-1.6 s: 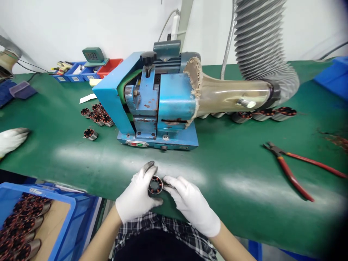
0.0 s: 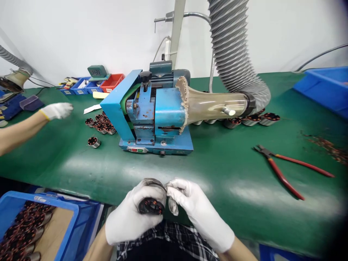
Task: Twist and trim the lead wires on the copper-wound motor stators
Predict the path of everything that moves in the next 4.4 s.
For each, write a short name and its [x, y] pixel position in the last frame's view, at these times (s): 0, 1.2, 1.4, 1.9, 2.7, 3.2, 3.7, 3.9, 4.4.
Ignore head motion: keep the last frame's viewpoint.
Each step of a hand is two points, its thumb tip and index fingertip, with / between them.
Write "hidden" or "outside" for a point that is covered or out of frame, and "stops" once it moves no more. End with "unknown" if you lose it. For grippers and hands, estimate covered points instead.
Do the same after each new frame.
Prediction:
copper-wound motor stator: [151, 203] [155, 182] [155, 182] [154, 188] [153, 189] [154, 190] [148, 192] [152, 200] [152, 203]
left hand: [158, 212]/[164, 202] [147, 202]/[135, 176] [153, 198]/[146, 168] [160, 200]/[151, 171] [158, 201]/[152, 186] [160, 202]/[156, 178] [150, 205]/[159, 201] [148, 197]/[153, 183] [149, 207]/[157, 193]
right hand: [164, 188]/[171, 202] [152, 187]/[152, 180] [153, 187]/[154, 176] [167, 179]/[169, 164] [160, 183]/[166, 191] [166, 197]/[157, 181] [163, 192]/[171, 204] [163, 190]/[171, 201] [163, 196]/[174, 208]

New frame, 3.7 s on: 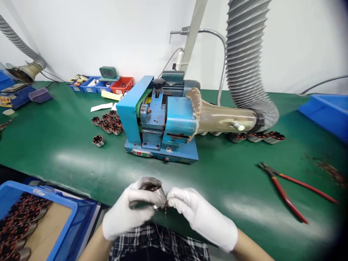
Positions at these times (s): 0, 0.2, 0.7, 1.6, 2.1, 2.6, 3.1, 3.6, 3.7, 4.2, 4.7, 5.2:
copper-wound motor stator: [153, 197] [158, 206] [158, 209] [155, 203] [154, 196] [153, 198] [153, 198] [152, 199] [151, 199] [156, 205] stops
left hand: [155, 211]/[165, 208] [153, 203]/[161, 189] [154, 213]/[164, 200] [155, 201]/[159, 194] [157, 206]/[157, 184] [156, 210]/[157, 189] [158, 210]/[159, 192] [156, 214]/[157, 188] [157, 214]/[157, 189] [151, 205]/[160, 188] [156, 210]/[162, 192] [154, 206]/[160, 198]
right hand: [169, 200]/[176, 212] [170, 197]/[177, 209] [170, 203]/[181, 217] [163, 198]/[169, 213] [182, 205]/[179, 200] [174, 187]/[176, 188] [179, 202]/[171, 205] [168, 202]/[159, 192] [170, 202]/[163, 201] [170, 196]/[174, 209] [170, 201]/[180, 216] [169, 197]/[176, 210]

